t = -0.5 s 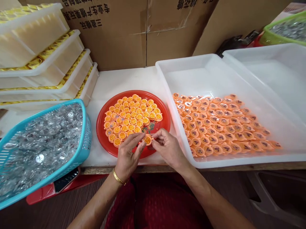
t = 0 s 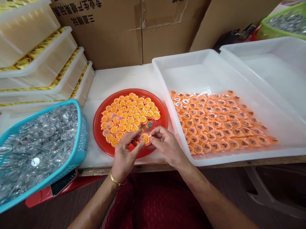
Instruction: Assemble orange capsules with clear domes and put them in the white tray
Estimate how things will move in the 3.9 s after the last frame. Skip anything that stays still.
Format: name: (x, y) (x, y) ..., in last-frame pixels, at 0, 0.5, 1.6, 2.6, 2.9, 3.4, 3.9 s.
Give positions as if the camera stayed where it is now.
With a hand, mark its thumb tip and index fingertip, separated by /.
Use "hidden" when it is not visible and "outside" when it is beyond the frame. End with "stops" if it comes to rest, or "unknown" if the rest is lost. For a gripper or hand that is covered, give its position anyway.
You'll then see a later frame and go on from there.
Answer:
clear plastic dome: (139, 137) (137, 134) (137, 139) (131, 140) (137, 141) (140, 138) (141, 138)
left hand: (144, 142)/(143, 131) (139, 139)/(137, 131) (138, 141)/(139, 138) (134, 141)/(135, 140) (137, 142)/(142, 140) (140, 140)/(143, 135) (141, 140)/(140, 139)
right hand: (147, 137)/(151, 136) (146, 134)/(150, 133) (146, 132)/(150, 132) (145, 133)/(149, 133) (143, 133)/(147, 133) (141, 139)/(145, 137) (141, 140)/(143, 135)

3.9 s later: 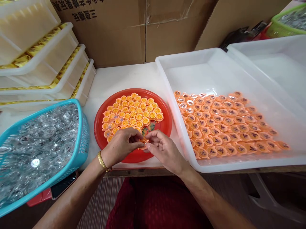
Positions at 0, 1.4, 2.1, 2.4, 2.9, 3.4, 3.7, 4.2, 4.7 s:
orange capsule with yellow beads: (145, 143) (172, 88) hidden hidden hidden hidden hidden hidden hidden
orange capsule with yellow beads: hidden hidden (128, 136) (128, 136) (127, 139) (133, 146) (135, 146) (144, 142) (140, 142)
left hand: (144, 143)/(143, 142) (150, 139)/(150, 138) (120, 133)/(123, 131) (128, 138)/(128, 137) (118, 132)/(120, 131) (110, 128)/(111, 130) (111, 128)/(113, 130) (136, 137)/(133, 134) (129, 136)/(130, 134)
right hand: (145, 144)/(146, 138) (168, 86)/(169, 87) (166, 90)/(162, 91) (142, 141)/(139, 135) (134, 140)/(130, 133) (135, 146)/(136, 142) (136, 146)/(138, 141) (145, 144)/(142, 135) (143, 147)/(139, 138)

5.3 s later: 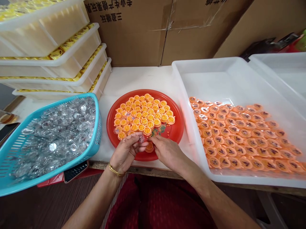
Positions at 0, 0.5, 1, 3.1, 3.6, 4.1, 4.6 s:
orange capsule with yellow beads: (149, 147) (147, 144) (150, 139) (252, 99) hidden hidden hidden
clear plastic dome: (142, 139) (141, 139) (149, 139) hidden hidden hidden hidden
left hand: (140, 136)/(141, 133) (141, 136)/(142, 134) (153, 137)/(150, 132) unknown
right hand: (156, 145)/(149, 143) (154, 144)/(152, 145) (155, 142)/(154, 145) (245, 95)/(245, 95) (249, 100)/(249, 98) (254, 94)/(247, 94) (158, 141)/(154, 135)

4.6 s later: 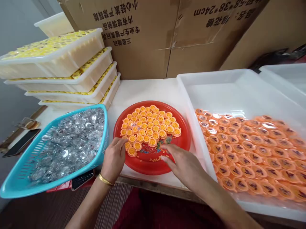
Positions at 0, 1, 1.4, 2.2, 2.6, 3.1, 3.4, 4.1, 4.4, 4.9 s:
orange capsule with yellow beads: (153, 143) (152, 145) (156, 149) (165, 152) (166, 152) (161, 154) (162, 155) (162, 151) (161, 149) (163, 146)
clear plastic dome: hidden hidden (149, 149) (156, 149) (150, 155) (155, 151) (155, 151) (160, 150) (160, 148) (162, 146)
left hand: (124, 142)/(130, 140) (124, 140)/(126, 141) (147, 149)/(149, 147) (155, 152)/(155, 145) (151, 154)/(154, 151) (155, 156)/(154, 151) (153, 155)/(155, 148) (161, 152)/(159, 149) (160, 149)/(158, 148) (158, 147)/(156, 145)
right hand: (162, 154)/(158, 148) (152, 148)/(152, 140) (158, 151)/(156, 142) (164, 153)/(163, 143) (164, 152)/(163, 143) (159, 155)/(160, 146) (159, 156)/(159, 148) (156, 154)/(157, 145) (158, 154)/(157, 145) (162, 151)/(163, 142)

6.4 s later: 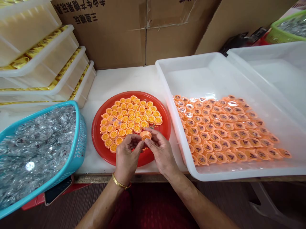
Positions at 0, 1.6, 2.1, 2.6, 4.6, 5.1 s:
orange capsule with yellow beads: (146, 135) (225, 92) (222, 96) hidden hidden hidden
right hand: (145, 138)/(146, 130) (223, 85)/(224, 86) (220, 94)/(220, 93) (227, 94)/(220, 96) (216, 98)/(215, 91) (211, 101)/(211, 91)

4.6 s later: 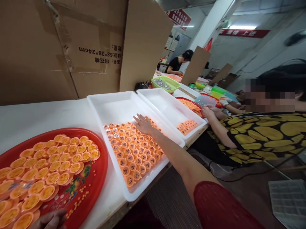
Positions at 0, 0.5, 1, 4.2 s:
right hand: (134, 122)/(134, 116) (132, 125)/(131, 117) (123, 134)/(121, 125) (144, 125)/(144, 119)

